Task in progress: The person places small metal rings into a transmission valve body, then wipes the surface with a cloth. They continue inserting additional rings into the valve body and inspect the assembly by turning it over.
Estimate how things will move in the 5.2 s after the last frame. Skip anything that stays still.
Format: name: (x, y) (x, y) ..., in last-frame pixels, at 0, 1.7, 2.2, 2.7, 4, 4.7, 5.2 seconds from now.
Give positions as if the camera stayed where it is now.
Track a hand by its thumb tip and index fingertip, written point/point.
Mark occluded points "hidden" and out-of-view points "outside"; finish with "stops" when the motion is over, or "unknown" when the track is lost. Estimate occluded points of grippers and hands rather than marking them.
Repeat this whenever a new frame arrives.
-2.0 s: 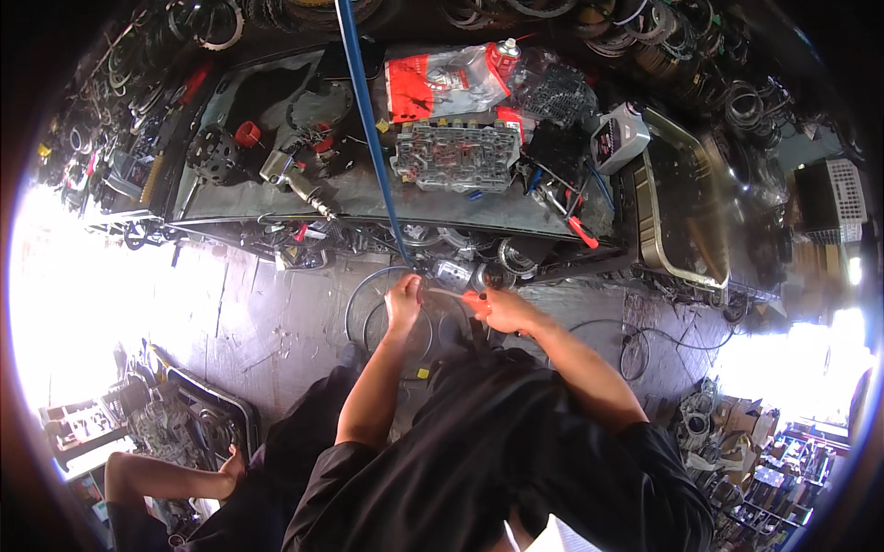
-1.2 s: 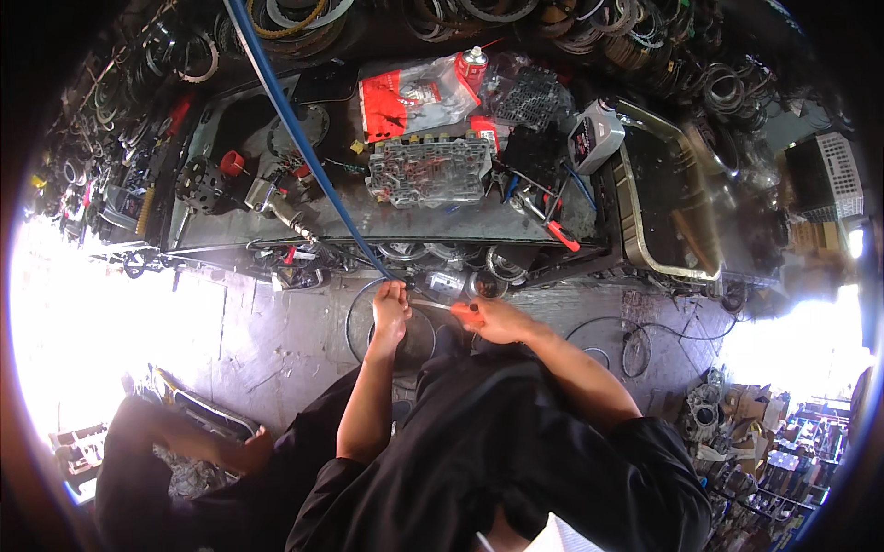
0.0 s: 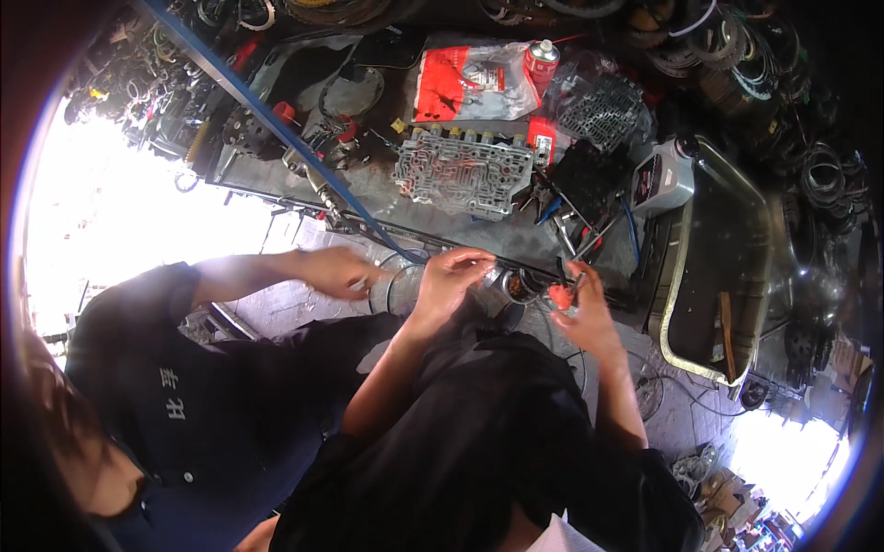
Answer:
orange-handled screwdriver: (561, 293) (524, 280) stops
left hand: (487, 264)/(491, 256) (494, 189)/(501, 181) (456, 186)/(461, 170) (451, 184)/(442, 159) unknown
right hand: (557, 305)/(576, 259) (514, 186)/(514, 177) (514, 189)/(508, 181) (513, 187)/(519, 174) (515, 177)/(515, 184) stops

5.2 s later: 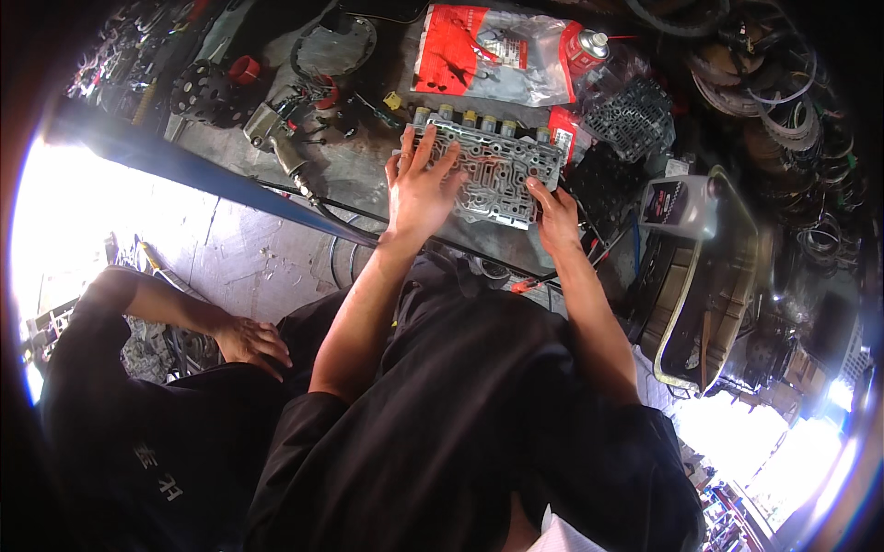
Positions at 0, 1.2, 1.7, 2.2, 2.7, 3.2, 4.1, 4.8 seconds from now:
right hand: (532, 181)/(529, 177) (546, 179)/(545, 168) (534, 191)/(534, 177) (532, 191)/(532, 179) (531, 188)/(537, 177) (527, 184)/(531, 179) (469, 206)/(462, 190) (467, 202)/(472, 192)

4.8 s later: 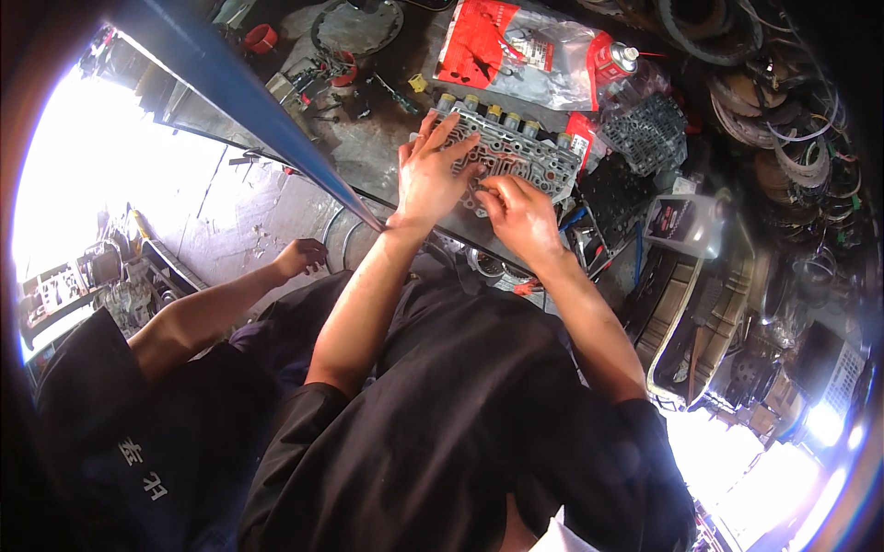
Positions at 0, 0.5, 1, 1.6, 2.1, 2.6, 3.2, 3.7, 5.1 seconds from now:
right hand: (482, 196)/(488, 187) (485, 198)/(483, 188) (486, 198)/(481, 188) (483, 192)/(484, 191) (478, 196)/(491, 190) (485, 187)/(497, 179) (469, 201)/(472, 192) (470, 203)/(477, 181) (470, 193)/(483, 212)

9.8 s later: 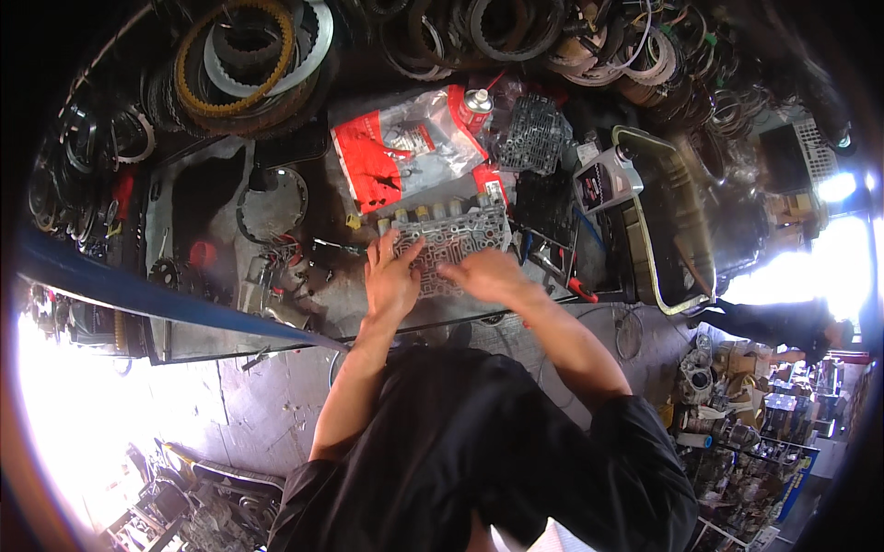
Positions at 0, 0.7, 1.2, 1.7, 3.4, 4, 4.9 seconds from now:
flat gray channeled valve body plate: (532, 135) (529, 138) (519, 133) (564, 169) (611, 212) (593, 213) (571, 203)
left hand: (419, 271)/(421, 242) (414, 278)/(413, 245) (405, 279)/(399, 248) (496, 251)/(489, 223) (535, 266)/(525, 210) (537, 270)/(528, 220) (514, 259)/(500, 204)
right hand: (442, 271)/(473, 284) (533, 145)/(551, 154) (529, 123)/(542, 133) (584, 178)/(577, 186) (583, 248)/(602, 216) (548, 235)/(603, 229) (561, 292)/(583, 249)

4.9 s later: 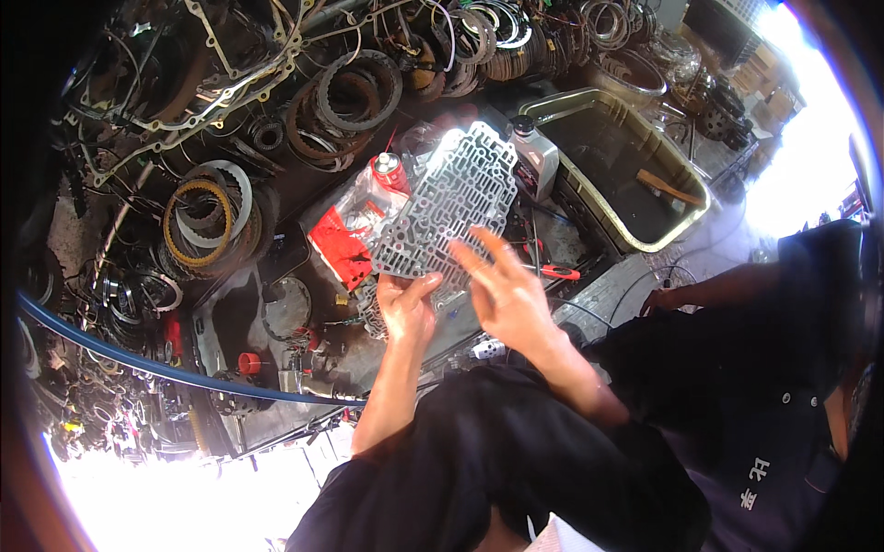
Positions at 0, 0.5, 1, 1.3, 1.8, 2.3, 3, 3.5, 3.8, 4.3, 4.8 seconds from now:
flat gray channeled valve body plate: (449, 210) (455, 215) (461, 215) (460, 218) (449, 224) (445, 232) (443, 225) (444, 228) (445, 230) (438, 247) (272, 288)
left hand: (435, 278)/(406, 241) (434, 285)/(411, 248) (436, 288)/(413, 251) (432, 290)/(411, 254) (425, 294)/(404, 256) (418, 302)/(398, 263) (414, 304)/(396, 260) (415, 305)/(397, 261) (419, 305)/(399, 263) (414, 301)/(395, 278) (285, 347)/(265, 331)
right hand: (483, 287)/(464, 243) (485, 305)/(429, 279) (462, 318)/(425, 285) (471, 319)/(434, 288) (495, 271)/(496, 252) (480, 278)/(477, 258) (430, 292)/(419, 243) (427, 296)/(425, 249) (429, 294)/(427, 249) (472, 262)/(470, 239) (349, 345)/(342, 339)

